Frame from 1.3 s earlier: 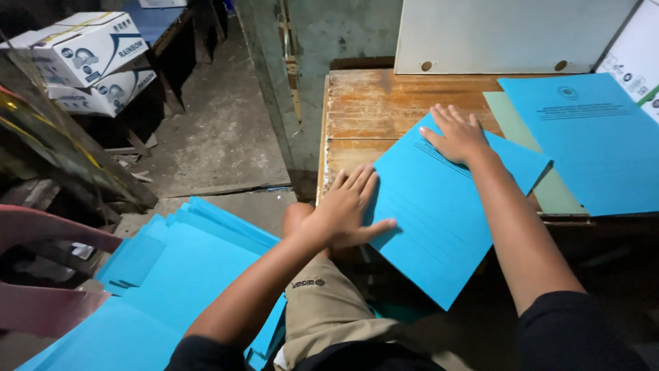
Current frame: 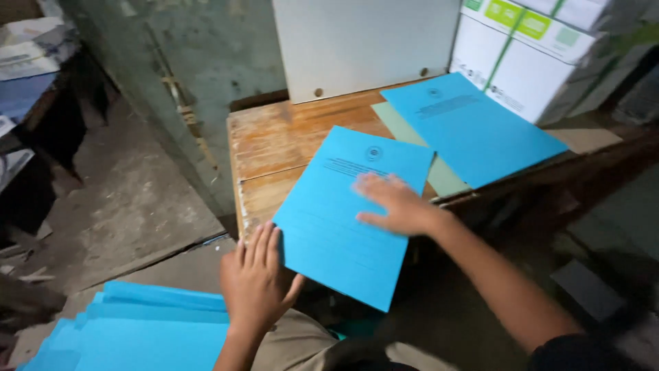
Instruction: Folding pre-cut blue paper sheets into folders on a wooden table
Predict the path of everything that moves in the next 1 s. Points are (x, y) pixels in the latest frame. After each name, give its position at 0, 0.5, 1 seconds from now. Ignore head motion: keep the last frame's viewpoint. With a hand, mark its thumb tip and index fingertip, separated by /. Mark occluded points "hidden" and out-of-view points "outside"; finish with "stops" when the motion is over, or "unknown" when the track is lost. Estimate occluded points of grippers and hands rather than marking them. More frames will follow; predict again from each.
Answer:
left hand: (306, 273)/(277, 229) (319, 281)/(325, 246) (349, 280)/(345, 241)
right hand: (359, 217)/(354, 186) (410, 190)/(405, 169) (400, 192)/(399, 162)

